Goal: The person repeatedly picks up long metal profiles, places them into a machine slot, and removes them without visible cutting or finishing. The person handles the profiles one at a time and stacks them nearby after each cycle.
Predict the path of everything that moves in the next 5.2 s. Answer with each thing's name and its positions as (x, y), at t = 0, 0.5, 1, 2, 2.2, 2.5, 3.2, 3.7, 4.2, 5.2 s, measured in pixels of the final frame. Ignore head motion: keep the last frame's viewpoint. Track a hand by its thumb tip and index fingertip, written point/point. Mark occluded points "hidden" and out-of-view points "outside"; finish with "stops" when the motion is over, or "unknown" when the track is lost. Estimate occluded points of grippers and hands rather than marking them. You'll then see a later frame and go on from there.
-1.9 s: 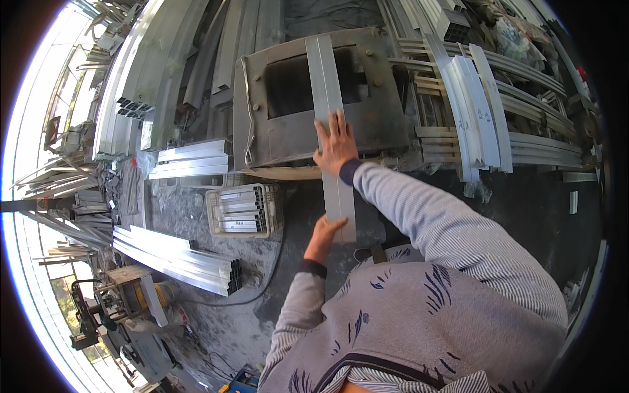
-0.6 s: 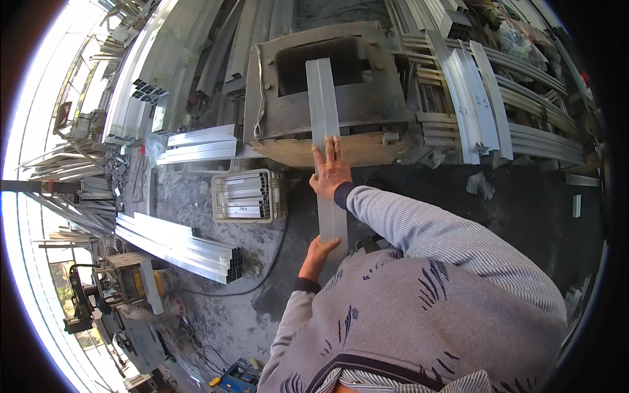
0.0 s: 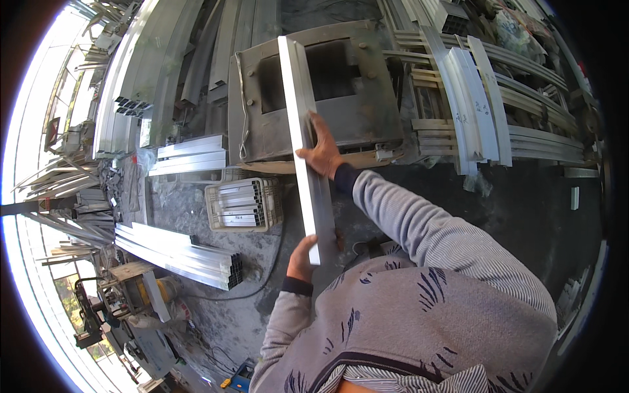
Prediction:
pair of short marked aluminum profiles: (306, 147) (322, 82) (327, 132) (313, 66) (317, 72) (323, 116) (322, 183) (325, 207) (409, 79) (493, 97)
left hand: (316, 235)/(333, 229) (344, 176)/(316, 169) (350, 231)/(325, 222) (336, 153)/(307, 145) (341, 161)/(313, 152) (349, 215)/(323, 207) (346, 265)/(319, 257) (346, 283)/(320, 279) (387, 188)/(365, 167) (361, 279)/(352, 278)
right hand: (297, 150)/(310, 112) (309, 107)/(306, 79) (316, 163)/(312, 134) (298, 88)/(301, 62) (304, 95)/(305, 67) (312, 149)/(313, 118) (310, 208)/(313, 176) (309, 229)/(322, 186) (368, 116)/(408, 98) (490, 121)/(502, 107)

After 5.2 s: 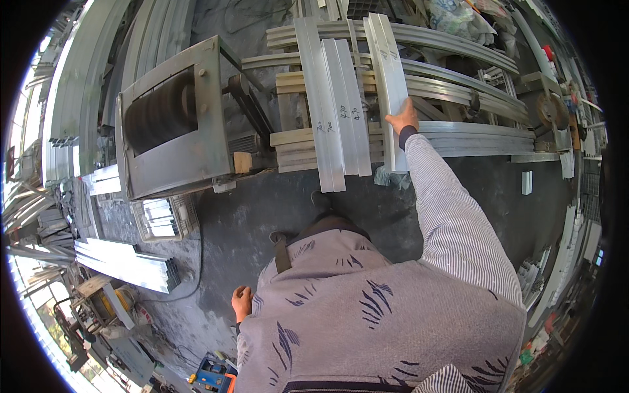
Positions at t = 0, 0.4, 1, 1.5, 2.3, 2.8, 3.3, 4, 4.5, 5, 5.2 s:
pair of longer aluminum profiles marked 700: (320, 103) (320, 103) (320, 103) (320, 103) (320, 103) (323, 102) (320, 100) (299, 112) (265, 111) (217, 147) (195, 179)
left hand: (246, 287)/(242, 285) (252, 288)/(249, 286) (255, 283)/(251, 280) (257, 281)/(254, 278) (260, 286)/(257, 284) (241, 281)/(238, 277) (244, 287)/(242, 285) (243, 261)/(242, 255) (271, 226)/(254, 189) (233, 259)/(208, 236) (211, 269)/(198, 259)
right hand: (387, 117)/(408, 98) (385, 125)/(405, 104) (384, 128)/(405, 103) (382, 119)/(403, 98) (334, 201)/(348, 185) (327, 182)/(347, 175) (320, 178)/(343, 162) (287, 174)/(300, 170) (260, 213)/(257, 186) (199, 189)/(200, 170) (180, 208)/(186, 195)

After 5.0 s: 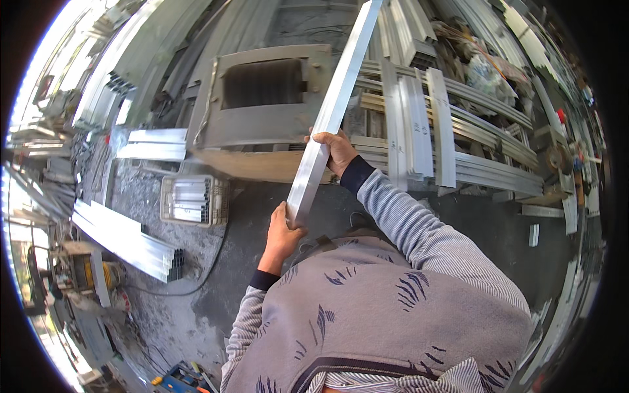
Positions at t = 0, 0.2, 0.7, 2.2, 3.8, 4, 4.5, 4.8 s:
pair of longer aluminum profiles marked 700: (331, 116) (299, 137) (277, 143) (271, 120) (283, 87) (283, 94) (274, 133) (265, 149)
left hand: (301, 229)/(281, 201) (271, 237)/(260, 222) (274, 239)/(265, 233) (269, 195)/(273, 192) (276, 152)/(279, 151) (278, 164)/(282, 162) (272, 213)/(275, 208) (265, 229)/(270, 224)
right hand: (315, 137)/(313, 127) (278, 154)/(283, 148) (259, 166)/(283, 154) (256, 135)/(263, 112) (266, 97)/(274, 78) (268, 107)/(276, 86) (257, 152)/(265, 127) (251, 168)/(257, 142)

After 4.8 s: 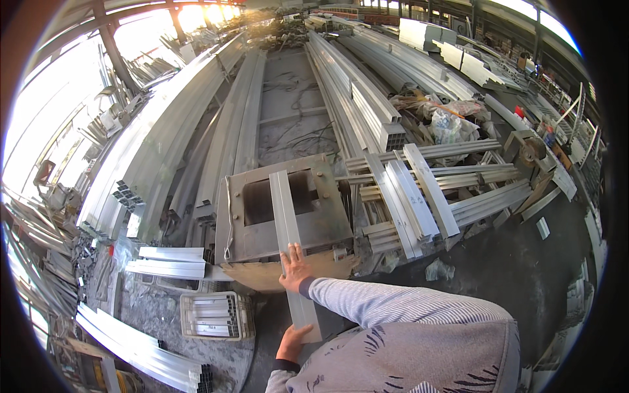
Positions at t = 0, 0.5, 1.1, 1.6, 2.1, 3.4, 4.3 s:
pair of longer aluminum profiles marked 700: (293, 256) (281, 266) (283, 217) (288, 193) (294, 217) (288, 219) (291, 222)
left hand: (309, 326)/(311, 322) (306, 341)/(308, 334) (296, 280)/(298, 278) (305, 252)/(281, 249) (315, 289)/(290, 284) (308, 298)/(285, 292) (314, 297)/(289, 292)
right hand: (283, 275)/(283, 251) (274, 289)/(272, 265) (280, 227)/(286, 206) (278, 214)/(283, 191) (283, 245)/(288, 220) (278, 255)/(282, 230) (283, 254)/(286, 229)

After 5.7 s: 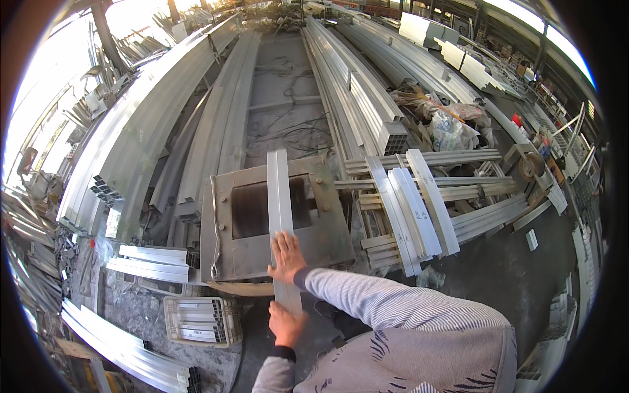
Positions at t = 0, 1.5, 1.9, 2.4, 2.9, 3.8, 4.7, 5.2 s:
pair of longer aluminum profiles marked 700: (282, 231) (288, 282) (287, 289) (288, 295) (288, 283) (287, 210) (289, 278) (291, 291)
left hand: (303, 314)/(277, 306) (313, 361)/(286, 357) (313, 366)/(285, 363) (311, 370)/(287, 369) (314, 362)/(288, 359) (307, 291)/(279, 282) (317, 358)/(288, 354) (316, 367)/(289, 365)

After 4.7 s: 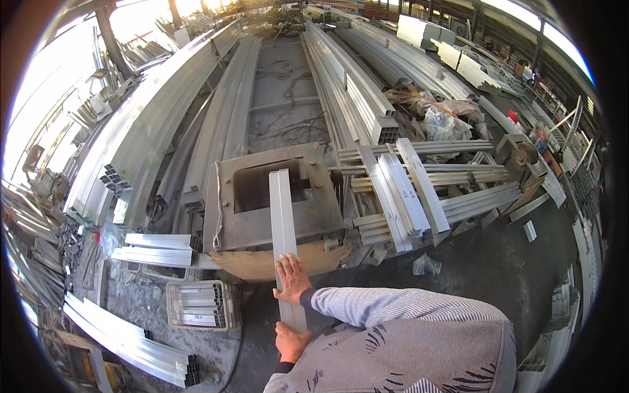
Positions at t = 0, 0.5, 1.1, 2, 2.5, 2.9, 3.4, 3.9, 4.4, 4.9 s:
pair of longer aluminum profiles marked 700: (285, 251) (287, 263) (289, 281) (291, 284) (288, 276) (285, 244) (281, 188) (284, 194) (287, 218) (288, 236)
left hand: (311, 331)/(284, 327) (311, 342)/(284, 340) (304, 354)/(284, 355) (300, 361)/(284, 353) (306, 354)/(287, 345) (298, 324)/(300, 323) (292, 247)/(295, 251) (297, 255)/(299, 257) (302, 287)/(305, 287) (304, 313)/(305, 311)
right hand: (275, 290)/(279, 262) (276, 303)/(280, 275) (282, 320)/(282, 293) (292, 312)/(294, 313) (281, 309)/(298, 297) (276, 275)/(286, 267) (272, 202)/(275, 181) (276, 207)/(276, 188) (281, 235)/(279, 213) (281, 259)/(280, 236)

